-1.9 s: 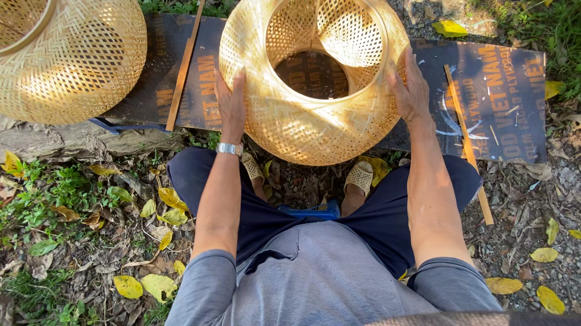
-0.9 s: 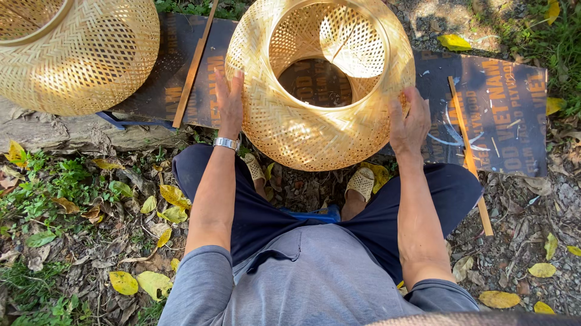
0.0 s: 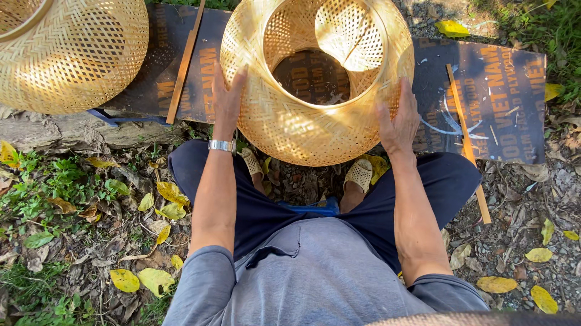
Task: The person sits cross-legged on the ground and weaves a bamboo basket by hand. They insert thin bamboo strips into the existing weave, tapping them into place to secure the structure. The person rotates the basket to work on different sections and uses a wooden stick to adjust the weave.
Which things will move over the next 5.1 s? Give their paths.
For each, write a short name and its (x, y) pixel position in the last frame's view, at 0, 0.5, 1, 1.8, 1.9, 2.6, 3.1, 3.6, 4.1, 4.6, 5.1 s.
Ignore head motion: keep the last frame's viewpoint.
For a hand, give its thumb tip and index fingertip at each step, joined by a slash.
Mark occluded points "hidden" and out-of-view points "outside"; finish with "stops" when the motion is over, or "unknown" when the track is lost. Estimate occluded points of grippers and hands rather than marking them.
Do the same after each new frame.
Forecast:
left hand: (241, 72)/(218, 61) (244, 80)/(213, 68) (245, 82)/(213, 69) (230, 65)/(203, 54) (253, 69)/(226, 52) (379, 62)/(384, 70) (374, 42)/(362, 69) (375, 12)/(388, 28) (367, 17)/(383, 30) (364, 17)/(379, 27) (366, 18)/(380, 26)
right hand: (379, 105)/(406, 80) (391, 56)/(412, 28) (385, 49)/(412, 18) (422, 70)/(427, 62) (417, 73)/(424, 68) (395, 64)/(417, 67) (407, 61)/(418, 62) (408, 25)/(404, 41) (388, 23)/(393, 32) (383, 25)/(410, 23) (388, 12)/(384, 25)

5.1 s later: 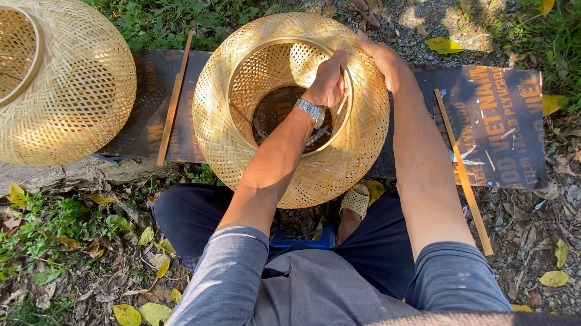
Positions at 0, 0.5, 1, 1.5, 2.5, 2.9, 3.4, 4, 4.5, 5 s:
round woven bamboo basket: (290, 110) (288, 110) (275, 118) (289, 120) (288, 115) (296, 84) (292, 77) (285, 84) (290, 107) (290, 112)
left hand: (339, 47)/(354, 53) (339, 44)/(354, 52) (224, 137)/(200, 124) (203, 81)/(193, 65) (188, 132)/(206, 118) (178, 79)/(187, 69) (167, 71)/(190, 65) (178, 103)/(194, 89) (187, 126)/(174, 116) (342, 88)/(335, 108)
right hand: (361, 40)/(361, 49) (345, 35)/(357, 15) (335, 78)/(341, 65) (367, 103)/(375, 99) (395, 94)/(383, 81) (415, 47)/(390, 50) (410, 42)/(401, 43) (392, 62)/(385, 49) (382, 98)/(386, 77) (347, 136)/(373, 105)

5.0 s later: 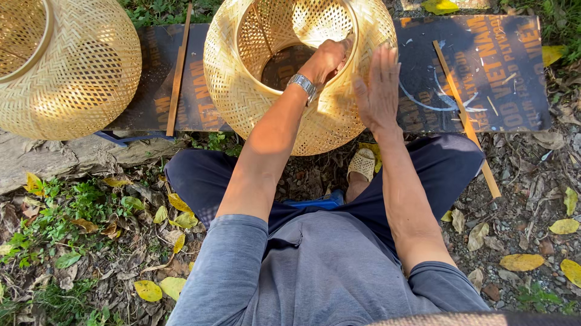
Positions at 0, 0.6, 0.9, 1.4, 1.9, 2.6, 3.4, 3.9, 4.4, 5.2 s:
round woven bamboo basket: (300, 62) (304, 57) (303, 62) (302, 64) (300, 64) (293, 65) (293, 56) (292, 55) (288, 57) (286, 57)
left hand: (349, 38)/(343, 61) (364, 36)/(356, 53) (364, 38)/(353, 56) (361, 41)/(355, 56) (364, 40)/(355, 56) (352, 16)/(349, 31) (346, 37)/(335, 53) (345, 36)/(336, 46) (334, 35)/(329, 50) (330, 49)/(318, 63)
right hand: (359, 76)/(382, 46) (342, 88)/(374, 53) (342, 92)/(375, 56) (341, 94)/(373, 57) (340, 94)/(372, 59) (354, 58)/(376, 24) (346, 80)/(376, 52) (330, 79)/(364, 48) (350, 74)/(375, 48) (312, 95)/(350, 69)

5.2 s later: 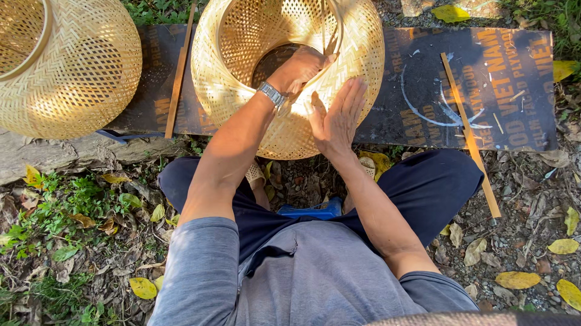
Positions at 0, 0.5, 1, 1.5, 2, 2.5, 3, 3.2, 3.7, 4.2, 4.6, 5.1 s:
round woven bamboo basket: (288, 65) (280, 68) (283, 61) (280, 63) (276, 62) (267, 68) (266, 73) (267, 68) (277, 58) (268, 59) (269, 61) (274, 64)
left hand: (333, 56)/(321, 70) (337, 36)/(333, 52) (337, 51)/(320, 63) (332, 41)/(323, 60) (331, 46)/(322, 55) (319, 44)/(307, 65) (324, 41)/(315, 57) (328, 41)/(316, 57) (313, 70)/(305, 71) (323, 39)/(321, 45) (329, 52)/(318, 58) (315, 66)/(306, 78)
right hand: (313, 105)/(352, 80) (333, 78)/(363, 45) (316, 96)/(353, 70) (337, 90)/(370, 61) (324, 90)/(351, 63) (334, 87)/(365, 60) (320, 80)/(351, 51) (317, 84)/(351, 58) (312, 131)/(335, 105) (331, 66)/(357, 40) (317, 85)/(352, 65) (318, 123)/(346, 97)

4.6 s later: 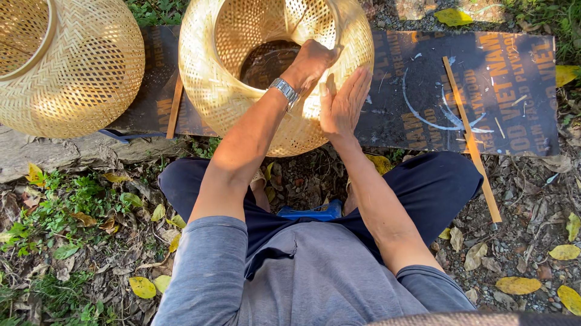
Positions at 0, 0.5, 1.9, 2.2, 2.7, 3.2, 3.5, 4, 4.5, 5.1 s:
round woven bamboo basket: (276, 62) (280, 65) (278, 68) (275, 69) (275, 74) (273, 75) (277, 75) (274, 71) (267, 73) (273, 82)
left hand: (337, 53)/(326, 59) (322, 69)/(312, 80) (329, 37)/(324, 57) (330, 35)/(330, 42) (330, 65)/(331, 61) (332, 39)/(326, 54) (333, 44)/(326, 58) (329, 60)/(326, 67) (323, 49)/(323, 51) (324, 32)/(318, 48)
right hand: (323, 87)/(360, 68) (323, 127)/(353, 101) (349, 88)/(374, 62) (335, 74)/(359, 45) (313, 115)/(348, 86) (345, 70)/(372, 41) (338, 74)/(368, 48) (328, 110)/(360, 81) (339, 69)/(361, 43) (360, 79)/(372, 61)

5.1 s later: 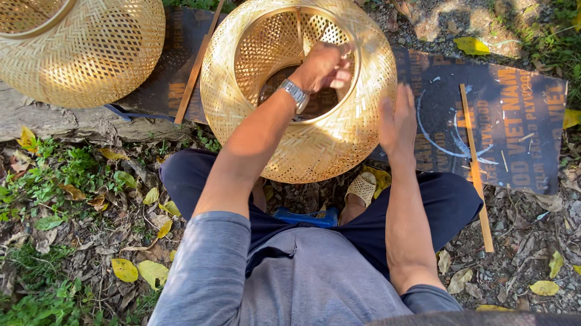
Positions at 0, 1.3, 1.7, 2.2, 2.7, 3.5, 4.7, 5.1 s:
round woven bamboo basket: (299, 87) (311, 80) (350, 82) (362, 77) (357, 62) (370, 60) (359, 66) (359, 77)
left hand: (357, 49)/(347, 63) (365, 81)/(364, 81) (352, 25)/(345, 37) (285, 24)/(305, 15) (276, 4)/(299, 3) (282, 19)/(307, 3) (283, 17)/(307, 6) (288, 21)/(310, 7)
right hand: (384, 98)/(396, 84) (420, 105)/(416, 104) (451, 119)/(431, 91) (466, 87)/(425, 59) (470, 35)/(418, 24) outside (465, 11)/outside (477, 32)/outside

